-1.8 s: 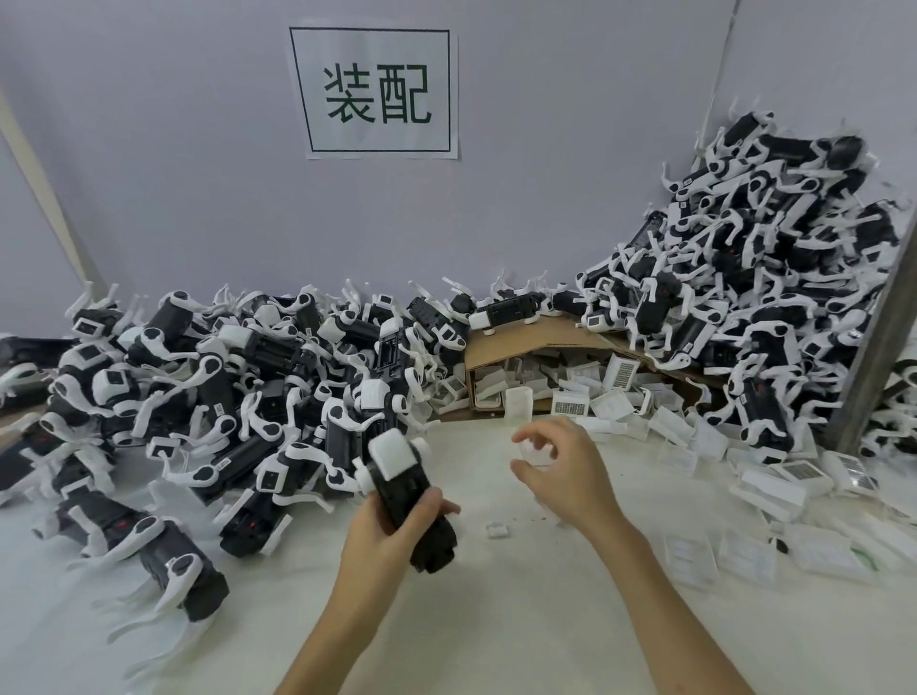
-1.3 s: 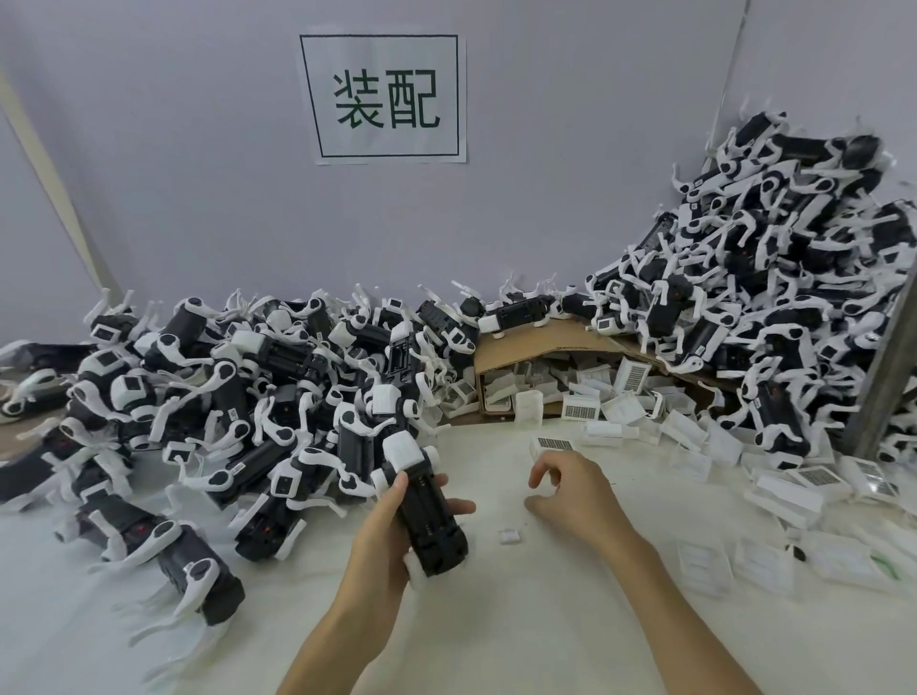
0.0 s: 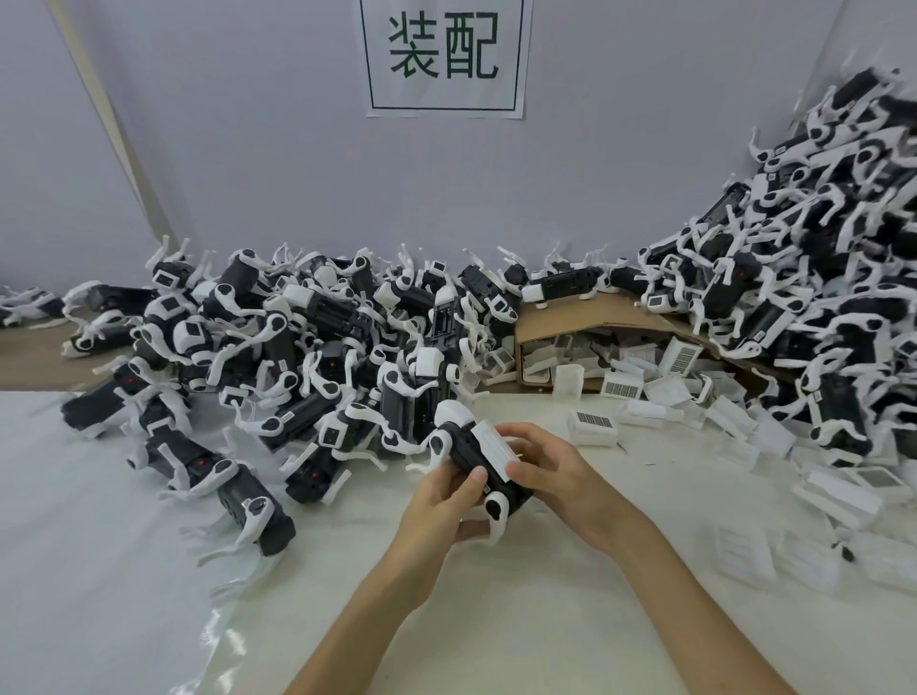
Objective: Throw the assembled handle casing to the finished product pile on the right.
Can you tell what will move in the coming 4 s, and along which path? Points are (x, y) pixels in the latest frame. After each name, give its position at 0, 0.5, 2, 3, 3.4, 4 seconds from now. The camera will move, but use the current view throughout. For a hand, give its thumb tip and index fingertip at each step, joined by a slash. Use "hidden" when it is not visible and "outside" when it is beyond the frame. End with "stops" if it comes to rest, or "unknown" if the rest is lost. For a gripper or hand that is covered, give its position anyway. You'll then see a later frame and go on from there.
black handle with white legs: (480, 461) (500, 474) (497, 473) (477, 458) (477, 459) (486, 453)
white casing with grille: (496, 450) (525, 451) (507, 459) (499, 450) (488, 450) (492, 445)
left hand: (488, 468)/(499, 453) (501, 468)/(509, 487) (510, 474)/(511, 472) (493, 467)/(483, 443) (488, 465)/(485, 446) (474, 452)/(502, 451)
right hand: (501, 458)/(485, 430) (519, 480)/(505, 428) (527, 437)/(509, 408) (495, 451)/(491, 422) (500, 449)/(490, 442) (496, 438)/(468, 451)

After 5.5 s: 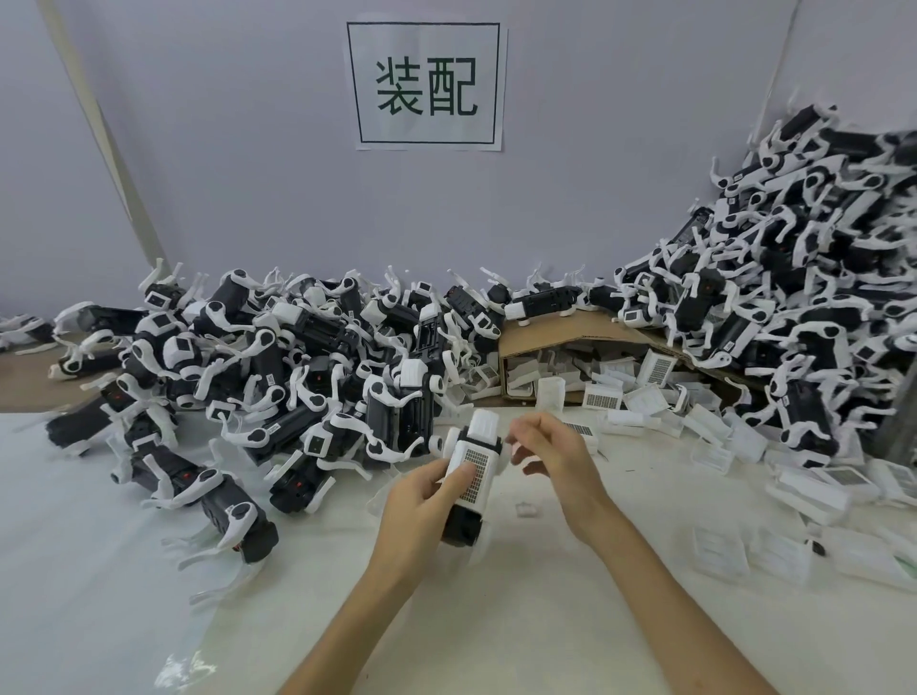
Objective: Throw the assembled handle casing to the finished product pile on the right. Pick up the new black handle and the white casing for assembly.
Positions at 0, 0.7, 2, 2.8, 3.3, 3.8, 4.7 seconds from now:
black handle with white legs: (470, 480) (493, 468) hidden hidden hidden hidden hidden
white casing with grille: (471, 474) (503, 459) hidden hidden hidden hidden hidden
black handle with white legs: (413, 408) (413, 408) (413, 408) (413, 408) (413, 408) (413, 408) (491, 449)
black handle with white legs: (380, 420) (380, 420) (380, 420) (380, 420) (380, 420) (380, 420) (447, 418)
white casing with grille: (582, 437) hidden (528, 440) (514, 481) (483, 495) (537, 441) (532, 458)
white casing with grille: (577, 430) hidden (531, 451) (518, 469) (470, 499) (443, 498) (456, 575)
left hand: (479, 462)/(487, 487) (410, 464)/(419, 458) (427, 483)/(407, 456) (422, 478)/(409, 457) (489, 486)/(494, 460) (435, 445)/(376, 414) (427, 443)/(416, 423)
right hand: (512, 421)/(503, 438) (530, 413)/(505, 418) (532, 477)/(539, 456) (518, 492)/(523, 471) (472, 529)/(471, 481) (529, 438)/(530, 423) (515, 449)/(510, 427)

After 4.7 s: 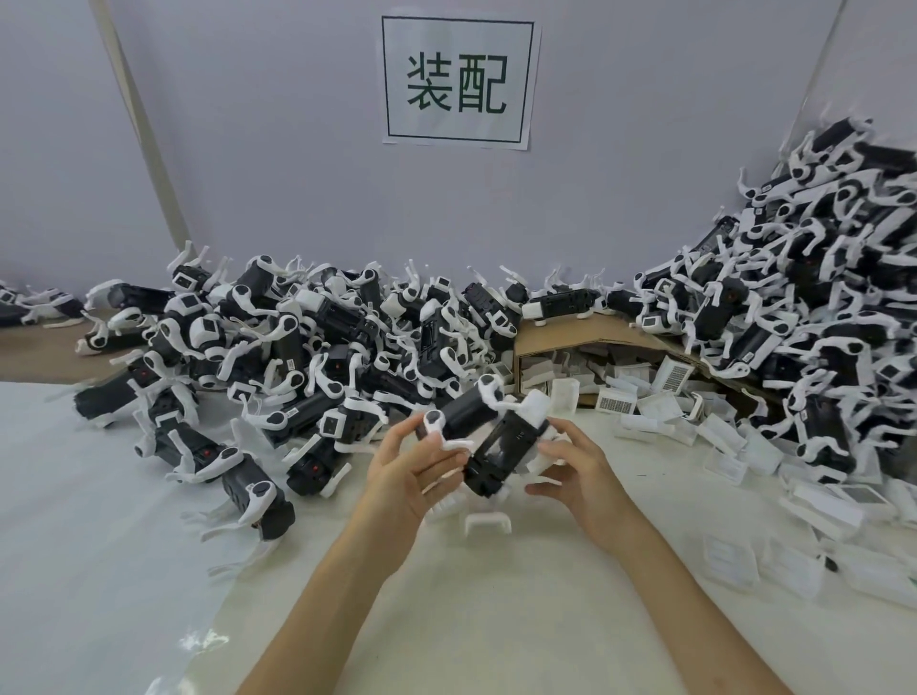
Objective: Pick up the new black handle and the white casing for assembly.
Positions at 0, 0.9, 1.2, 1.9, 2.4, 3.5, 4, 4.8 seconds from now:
black handle with white legs: (506, 444) (510, 420) (547, 428) (485, 455) (474, 450) (491, 468) stops
black handle with white legs: (464, 411) (504, 409) (518, 408) stops
white casing with grille: (546, 456) (558, 475) (579, 474) (546, 482) (542, 472) (504, 469) (499, 463) (494, 469)
left hand: (445, 434)/(433, 414) (491, 483)/(529, 450) (491, 504)/(516, 506) (483, 457)/(487, 445) (475, 452)/(460, 431) (486, 461)/(482, 444) (469, 452)/(494, 441) (498, 473)/(501, 441)
right hand: (530, 445)/(525, 424) (530, 427)/(513, 456) (548, 423)/(523, 430) (520, 466)/(500, 446) (536, 459)/(518, 445) (510, 451)/(503, 445) (498, 451)/(477, 448) (493, 460)/(471, 453)

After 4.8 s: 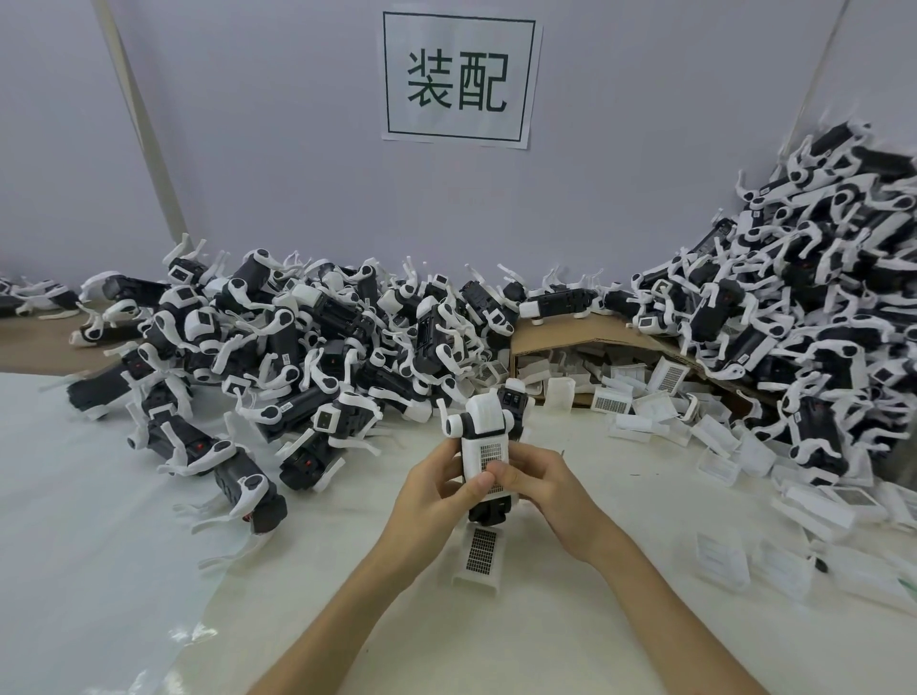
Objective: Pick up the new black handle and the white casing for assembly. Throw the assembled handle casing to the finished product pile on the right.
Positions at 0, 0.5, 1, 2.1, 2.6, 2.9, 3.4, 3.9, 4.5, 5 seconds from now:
black handle with white legs: (487, 459) (491, 463) (491, 455) (574, 440) outside hidden hidden hidden hidden hidden
black handle with white legs: (513, 404) (513, 404) (513, 404) (513, 404) (513, 404) (513, 404) (507, 406) (493, 391) (412, 422) (418, 426)
white casing with grille: (487, 466) (492, 470) (489, 469) (576, 432) outside hidden hidden hidden hidden hidden
white casing with grille: (481, 555) (481, 555) (481, 555) (481, 555) (481, 555) (481, 555) (481, 555) (481, 555) (450, 521) (495, 437)
left hand: (491, 470)/(495, 438) (491, 476)/(494, 432) (485, 471)/(481, 431) (448, 447)/(458, 428) (455, 453)/(465, 441) (478, 466)/(481, 444) (484, 572)/(488, 522) (440, 423)/(475, 431) (414, 423)/(424, 435) (429, 424)/(421, 437)
right hand: (487, 456)/(465, 449) (500, 444)/(473, 452) (514, 426)/(510, 398) (590, 376)/(570, 384) (711, 135)/(720, 120) (590, 397)/(587, 380) (476, 431)/(501, 394) (493, 438)/(493, 396) (428, 534)/(416, 489) (498, 434)/(485, 426)

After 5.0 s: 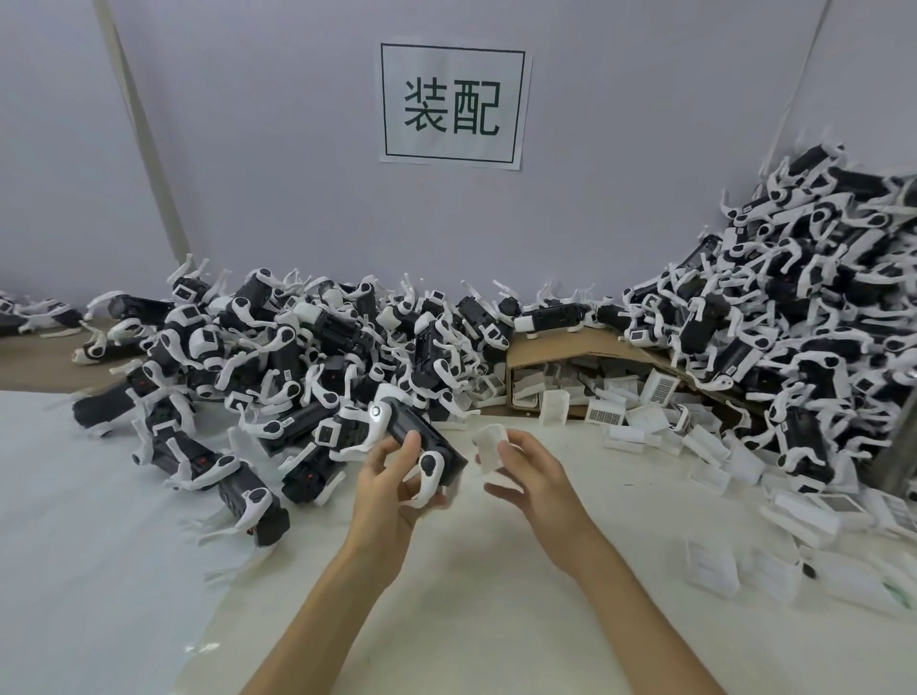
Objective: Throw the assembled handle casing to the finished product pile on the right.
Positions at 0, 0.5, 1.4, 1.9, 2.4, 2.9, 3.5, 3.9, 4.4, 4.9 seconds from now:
black handle with white legs: (417, 438) (459, 459) (460, 460) (467, 460) (476, 462) (480, 472) (475, 469) (467, 471) (464, 465) (462, 481)
white casing with grille: (491, 449) (485, 449) (470, 448) (477, 455) (481, 450) (480, 473) (476, 471) (467, 478) (466, 477) (451, 493)
left hand: (427, 437)/(420, 450) (470, 465)/(460, 461) (460, 452)/(457, 453) (450, 454)/(471, 450) (471, 457)/(491, 466) (500, 489)/(496, 463) (495, 493)/(487, 454) (491, 492)/(482, 463) (489, 488)/(475, 461) (453, 508)/(459, 472)
right hand: (494, 445)/(482, 439) (489, 476)/(473, 440) (488, 459)/(467, 441) (479, 465)/(467, 436) (479, 454)/(449, 465) (479, 454)/(451, 462) (472, 456)/(447, 457) (470, 461)/(445, 464) (468, 466)/(454, 463) (458, 496)/(465, 452)

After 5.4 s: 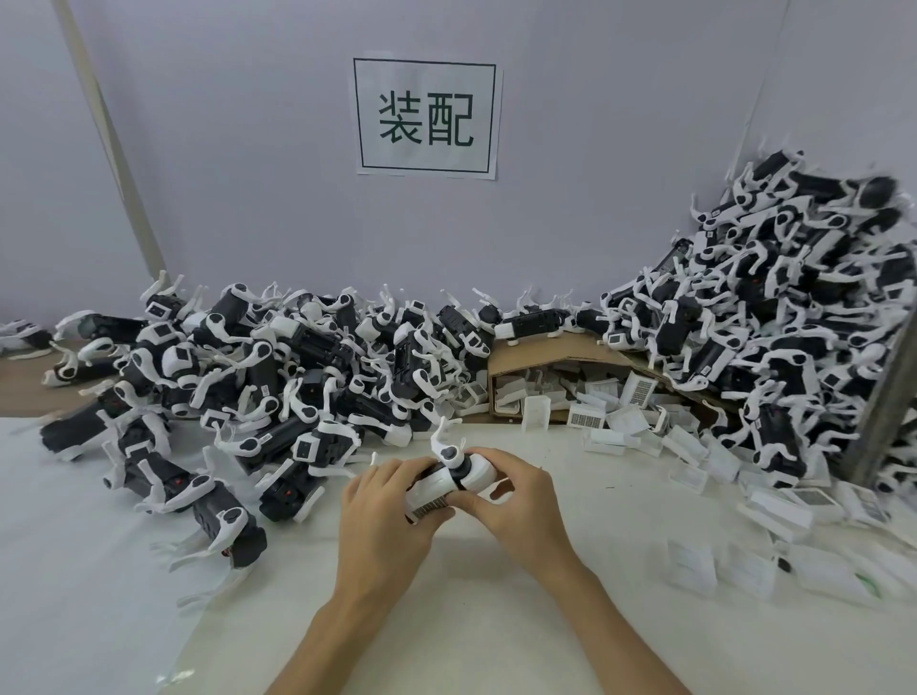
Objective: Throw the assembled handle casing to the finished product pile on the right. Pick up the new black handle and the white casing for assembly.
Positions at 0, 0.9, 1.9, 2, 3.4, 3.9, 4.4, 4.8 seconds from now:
black handle with white legs: (444, 484) (459, 475) (665, 227) hidden hidden hidden hidden hidden
white casing with grille: (430, 496) (458, 470) (669, 225) hidden hidden hidden hidden hidden
black handle with white legs: (289, 489) (289, 489) (289, 489) (289, 489) (312, 470) (397, 448) (377, 442) (389, 449)
white casing with grille: hidden hidden (405, 497) (405, 497) (405, 497) (405, 497) (412, 512) (470, 478)
left hand: (453, 513)/(438, 464) (389, 462)/(391, 449) (381, 462)/(384, 449) (379, 461)/(382, 448) (354, 469)/(354, 476) (353, 459)/(367, 467) (331, 438)/(361, 453) (344, 436)/(373, 449)
right hand: (445, 493)/(456, 454) (485, 457)/(481, 457) (530, 313)/(549, 284) (510, 387)/(519, 356) (495, 491)/(479, 487) (486, 481)/(475, 478) (417, 537)/(400, 512) (461, 465)/(470, 475)

